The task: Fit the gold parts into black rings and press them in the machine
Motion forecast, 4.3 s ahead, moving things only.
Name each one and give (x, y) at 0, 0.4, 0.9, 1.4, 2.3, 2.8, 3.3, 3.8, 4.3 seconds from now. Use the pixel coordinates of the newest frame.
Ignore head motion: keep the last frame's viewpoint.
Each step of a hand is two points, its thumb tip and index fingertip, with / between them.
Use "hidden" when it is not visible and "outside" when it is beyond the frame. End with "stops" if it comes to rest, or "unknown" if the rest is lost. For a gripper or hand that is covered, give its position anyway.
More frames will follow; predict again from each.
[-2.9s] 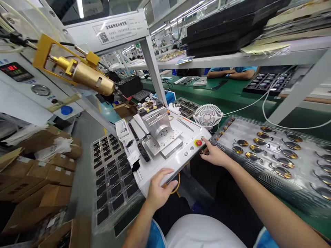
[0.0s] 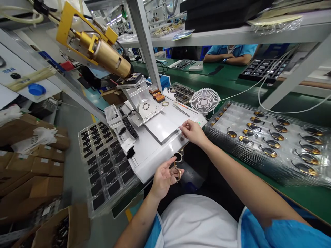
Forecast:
gold ring casing: (175, 174) (175, 177) (189, 180) (185, 177) (179, 170) (180, 171) (181, 170) (168, 162) (172, 163)
black disc with flex cable: (178, 157) (169, 155) (186, 152) (187, 156) (179, 169) (180, 170) (181, 169) (168, 161) (172, 163)
left hand: (175, 179)/(175, 158) (181, 187)/(168, 157) (196, 192)/(187, 161) (190, 186)/(189, 165) (182, 181)/(174, 163) (182, 181)/(174, 163) (184, 180)/(176, 164) (169, 164)/(166, 156) (178, 170)/(164, 152)
right hand: (179, 128)/(182, 129) (177, 135)/(183, 136) (185, 152)/(183, 154) (185, 159)/(186, 158) (178, 171)/(186, 166) (177, 170)/(186, 165) (177, 167)/(187, 170) (173, 128)/(181, 132) (175, 151)/(182, 154)

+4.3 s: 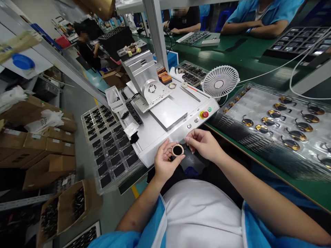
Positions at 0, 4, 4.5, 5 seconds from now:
gold ring casing: hidden (122, 133) (122, 126) (114, 114)
left hand: (183, 157)/(169, 139) (123, 131)/(124, 132) (121, 131)/(122, 134) (114, 118)/(111, 119)
right hand: (182, 138)/(189, 142) (221, 149)/(222, 148) (210, 117)/(210, 114) (151, 64)/(143, 62)

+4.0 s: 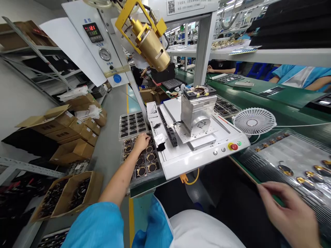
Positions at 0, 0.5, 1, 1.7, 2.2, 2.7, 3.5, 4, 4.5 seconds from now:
gold ring casing: (199, 90) (199, 90) (197, 90) (250, 109) (234, 156) (237, 155) (215, 181) (218, 185) (220, 185)
black disc with flex cable: (285, 170) (285, 170) (285, 170) (285, 170) (285, 170) (285, 170) (280, 167) (274, 163) (228, 174)
gold ring casing: (148, 138) (158, 132) (161, 122) (197, 88) (196, 88) (196, 88) hidden hidden hidden
left hand: (151, 137)/(150, 138) (157, 136)/(156, 139) (163, 125)/(160, 125) (203, 90)/(198, 95) (200, 108)/(196, 94) (206, 181)/(205, 178) (220, 185)/(214, 173) (220, 189)/(216, 176) (220, 192)/(223, 174)
right hand: (252, 185)/(254, 185) (246, 147)/(246, 145) (200, 94)/(193, 92) (250, 117)/(248, 108) (231, 158)/(237, 143) (232, 158)/(235, 142) (261, 163)/(263, 161) (271, 165)/(273, 165) (232, 183)/(228, 173)

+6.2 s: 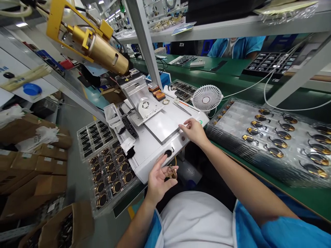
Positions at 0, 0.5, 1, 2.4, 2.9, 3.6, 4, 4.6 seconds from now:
gold ring casing: (171, 173) (189, 179) (186, 176) (178, 172) (178, 172) (174, 166) (169, 167) (174, 163)
black disc with flex cable: (168, 153) (183, 152) (186, 154) (178, 172) (178, 172) (174, 167) (169, 167) (174, 163)
left hand: (176, 181)/(167, 156) (195, 188)/(186, 161) (191, 185)/(189, 162) (182, 183)/(174, 164) (181, 181)/(173, 163) (178, 175)/(170, 161) (174, 173)/(163, 156) (180, 170)/(168, 152)
right hand: (177, 128)/(184, 129) (182, 154)/(180, 150) (184, 158)/(186, 157) (178, 173)/(183, 165) (175, 171)/(183, 165) (169, 169)/(178, 167) (177, 123)/(183, 125) (174, 162)/(180, 165)

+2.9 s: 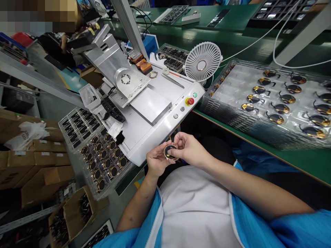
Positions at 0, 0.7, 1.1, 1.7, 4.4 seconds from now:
gold ring casing: (170, 152) (167, 147) (161, 149) (165, 144) hidden
black disc with flex cable: (170, 152) (167, 147) (161, 149) (165, 144) hidden
left hand: (174, 161)/(165, 144) (171, 155)/(162, 143) (167, 154)/(153, 138) (173, 150)/(158, 134) (96, 147)/(98, 147)
right hand: (167, 153)/(175, 145) (160, 151)/(171, 147) (166, 99)/(173, 101) (165, 144)/(172, 146) (184, 83)/(188, 82)

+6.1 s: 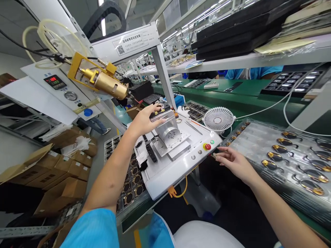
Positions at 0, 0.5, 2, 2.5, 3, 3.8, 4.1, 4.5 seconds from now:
gold ring casing: (216, 156) (212, 159) (200, 203) (200, 206) (203, 204) (202, 218) (196, 215) (184, 205)
black disc with flex cable: (269, 164) (269, 164) (271, 163) (272, 162) (221, 183) (206, 192) (200, 191) (186, 183)
left hand: (166, 119)/(162, 111) (169, 168)/(168, 162) (201, 205)/(199, 194) (200, 208)/(199, 198) (205, 212)/(204, 194) (202, 234)/(203, 191) (193, 221)/(200, 190) (183, 210)/(186, 183)
right hand: (214, 156)/(215, 149) (207, 161)/(210, 144) (267, 163)/(269, 162) (269, 162)/(273, 160) (223, 182)/(225, 185) (210, 191)/(201, 186) (205, 191)/(204, 196) (189, 142)/(192, 142)

